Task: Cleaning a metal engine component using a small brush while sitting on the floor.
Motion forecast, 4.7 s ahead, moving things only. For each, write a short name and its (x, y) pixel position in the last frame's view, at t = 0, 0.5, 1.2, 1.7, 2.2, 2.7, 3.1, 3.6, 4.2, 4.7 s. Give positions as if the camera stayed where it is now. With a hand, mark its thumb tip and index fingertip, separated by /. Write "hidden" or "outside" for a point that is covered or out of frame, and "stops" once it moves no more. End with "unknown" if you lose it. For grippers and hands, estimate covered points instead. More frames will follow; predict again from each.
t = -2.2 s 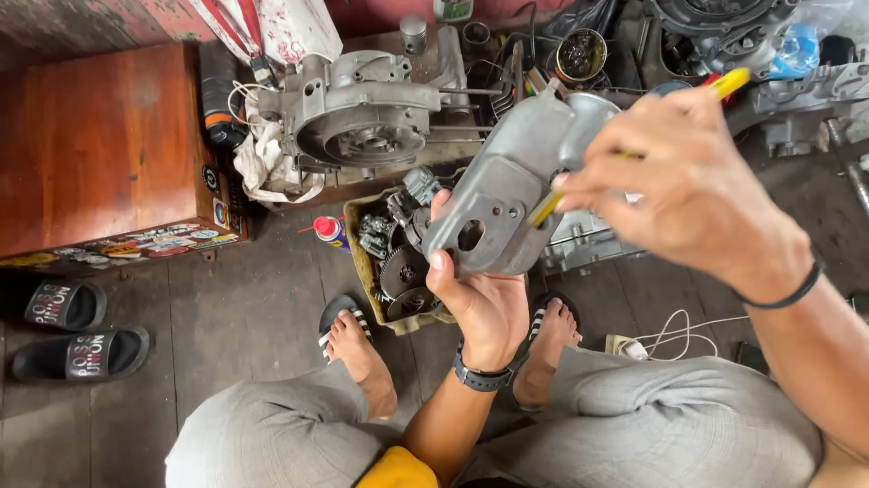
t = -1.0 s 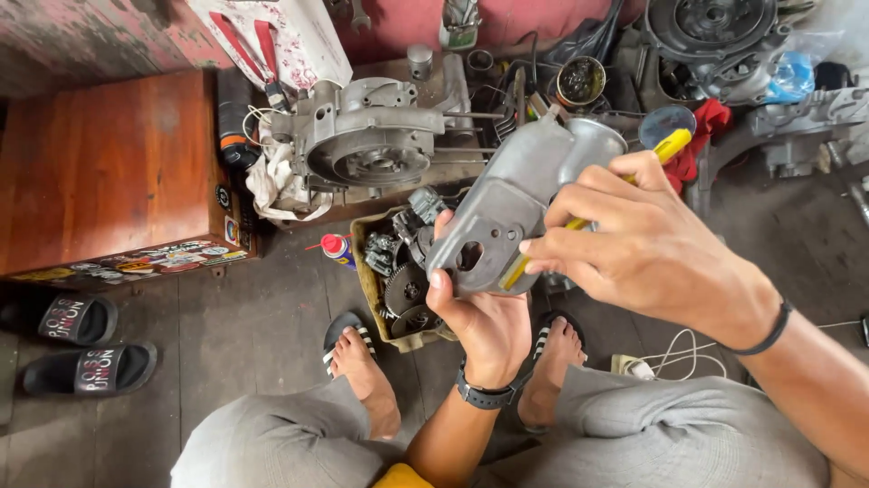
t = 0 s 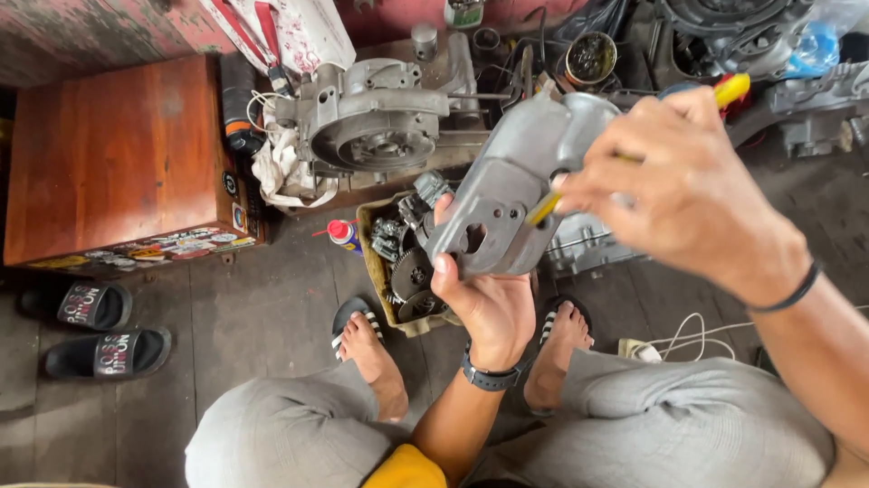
silver cast metal engine housing: (519, 184) (524, 188) (520, 186) (513, 184) (512, 184) (508, 186) (498, 178) (525, 184) (522, 178) (511, 178)
small yellow brush: (638, 150) (645, 148) (595, 199) (612, 201) (626, 193) (610, 217) (617, 205) (635, 177) (636, 151) (626, 198)
left hand: (440, 259)/(446, 199) (444, 260)/(452, 203) (434, 256)/(445, 198) (428, 260)/(441, 199) (428, 260)/(441, 200) (426, 261)/(435, 202) (414, 262)/(425, 200) (434, 264)/(447, 203) (437, 257)/(443, 198) (438, 261)/(438, 201)
right hand: (562, 191)/(565, 198) (579, 190)/(571, 193) (540, 239)/(527, 232) (536, 221)/(547, 229) (546, 212)/(561, 212) (531, 231)/(551, 226) (535, 210)/(556, 211) (554, 206)/(568, 211) (564, 199)/(560, 202) (556, 213)/(551, 202)

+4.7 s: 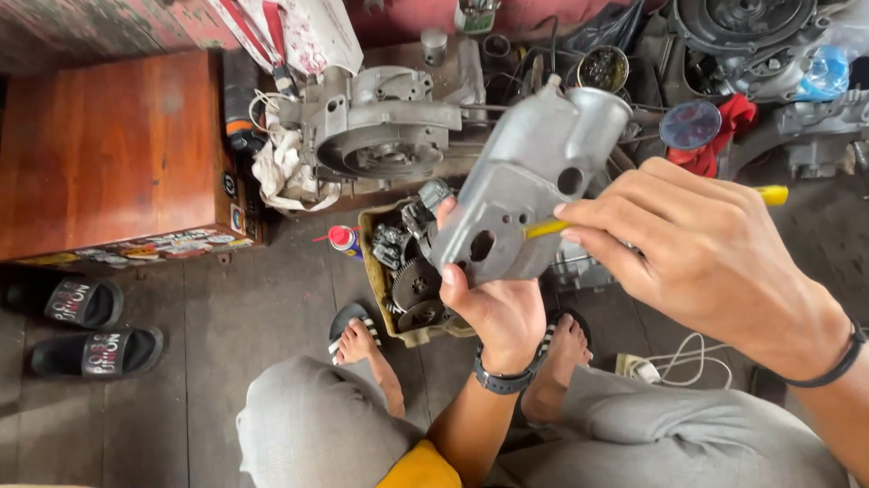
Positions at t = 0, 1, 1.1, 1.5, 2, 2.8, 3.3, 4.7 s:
small yellow brush: (656, 213) (615, 231) (598, 261) (628, 222) (610, 259) (611, 255) (617, 250) (598, 288)
left hand: (452, 268)/(450, 204) (437, 266)/(449, 202) (435, 264)/(450, 199) (430, 267)/(448, 202) (424, 271)/(443, 201) (426, 268)/(442, 202) (433, 273)/(448, 199) (451, 281)/(462, 209)
right hand: (580, 224)/(577, 213) (555, 222)/(547, 212) (539, 256)/(529, 244) (561, 209)/(558, 197) (558, 271)/(533, 239) (557, 252)/(532, 229) (559, 240)/(539, 220) (549, 299)/(519, 263)

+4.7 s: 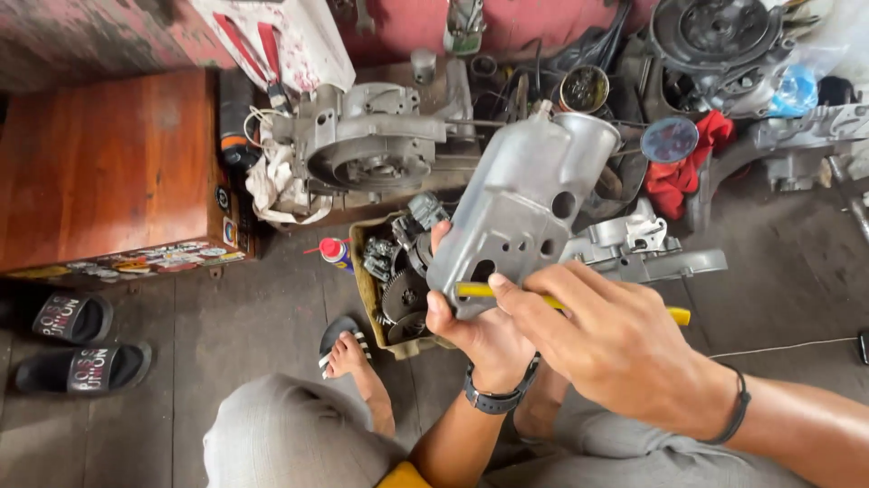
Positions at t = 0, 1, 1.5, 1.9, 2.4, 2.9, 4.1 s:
small yellow brush: (573, 302) (568, 293) (599, 251) (592, 256) (594, 268) (591, 271) (580, 290)
left hand: (435, 296)/(447, 227) (440, 291)/(448, 226) (431, 280)/(454, 217) (423, 278)/(447, 204) (436, 281)/(447, 206) stops
right hand: (528, 314)/(498, 278) (519, 309)/(493, 274) (550, 252)/(526, 218) (553, 240)/(543, 224) (555, 269)/(528, 234) (551, 272)/(527, 237) (535, 292)/(508, 265)

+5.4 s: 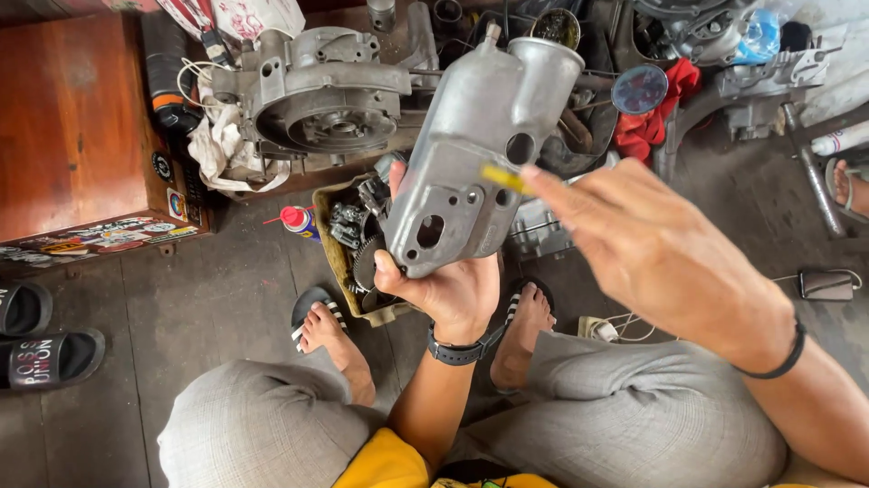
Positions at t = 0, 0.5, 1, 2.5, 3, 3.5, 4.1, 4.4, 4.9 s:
silver cast metal engine housing: (478, 156) (491, 158) (502, 164) (496, 160) (493, 159) (480, 159) (470, 170) (462, 161) (466, 175)
small yellow brush: (584, 209) (563, 211) (577, 205) (620, 154) (636, 146) (605, 164) (560, 201) (568, 188) (582, 187)
left hand: (378, 254)/(400, 165) (397, 258)/(413, 169) (406, 260)/(422, 172) (402, 264)/(412, 163) (391, 265)/(404, 159) (365, 283)/(397, 161) (342, 252)/(398, 146) (342, 228)/(402, 138) (329, 234)/(382, 134)
right hand: (569, 229)/(526, 170) (561, 224)/(547, 189) (583, 220)/(571, 207) (613, 158)/(607, 126) (632, 154)/(625, 115) (599, 168)/(589, 142) (561, 212)/(543, 178) (567, 201)/(556, 158) (579, 184)/(574, 179)

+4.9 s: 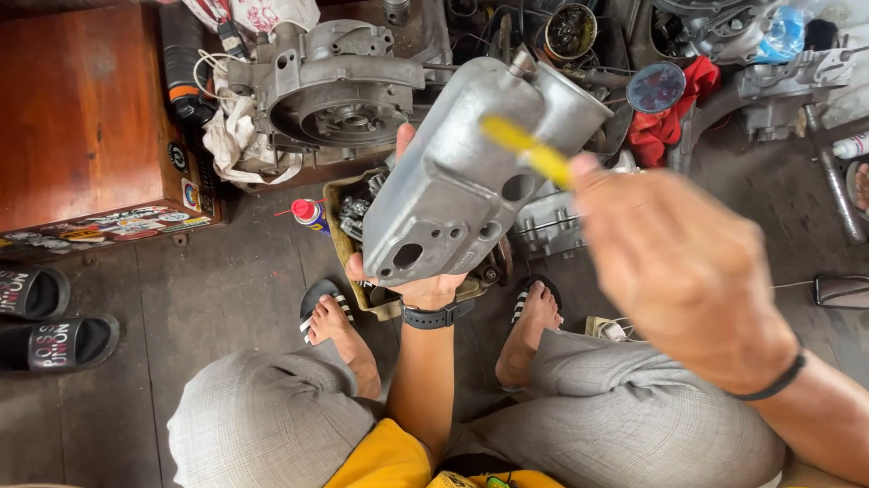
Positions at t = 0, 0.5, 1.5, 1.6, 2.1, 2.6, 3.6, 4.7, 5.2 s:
silver cast metal engine housing: (475, 172) (479, 172) (473, 175) (477, 173) (477, 173) (481, 175) (475, 193) (465, 193) (475, 196)
small yellow brush: (591, 187) (587, 194) (555, 212) (588, 177) (576, 194) (578, 195) (561, 214) (545, 209) (557, 213)
left hand: (337, 228)/(393, 130) (341, 238)/(397, 138) (350, 242)/(403, 136) (349, 243)/(402, 139) (341, 227)/(405, 149) (362, 236)/(409, 139) (362, 254)/(409, 143) (364, 249)/(406, 141) (368, 250)/(415, 145)
right hand: (588, 184)/(583, 178) (580, 191)/(572, 183) (565, 232)/(548, 192) (599, 191)/(582, 155) (580, 202)/(567, 177) (574, 199)/(573, 194) (570, 224)/(560, 203) (559, 231)/(532, 192) (565, 230)/(545, 193)

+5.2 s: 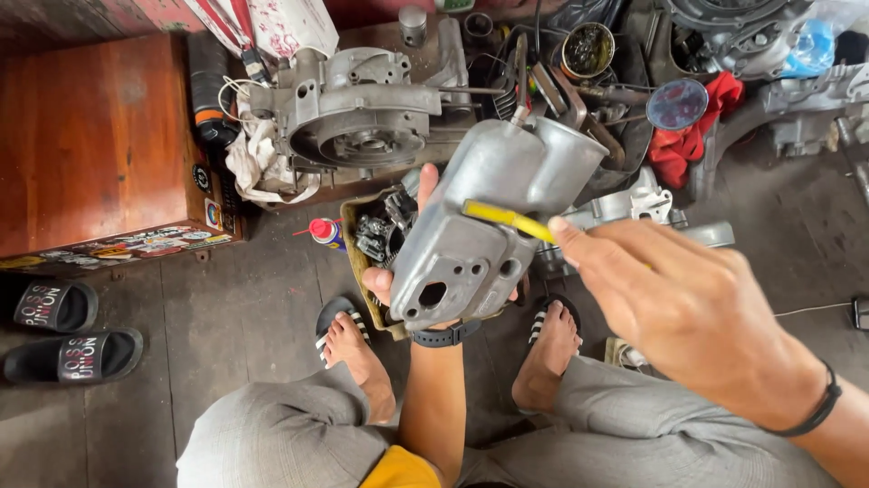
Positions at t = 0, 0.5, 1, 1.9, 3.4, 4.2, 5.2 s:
small yellow brush: (576, 245) (588, 223) (598, 215) (592, 220) (571, 257) (603, 216) (615, 221)
right hand: (585, 262)/(564, 226) (589, 234)/(579, 207) (591, 219)/(590, 211) (591, 228)/(583, 220) (581, 282)/(555, 240) (599, 212)/(599, 220) (611, 220)/(605, 216)

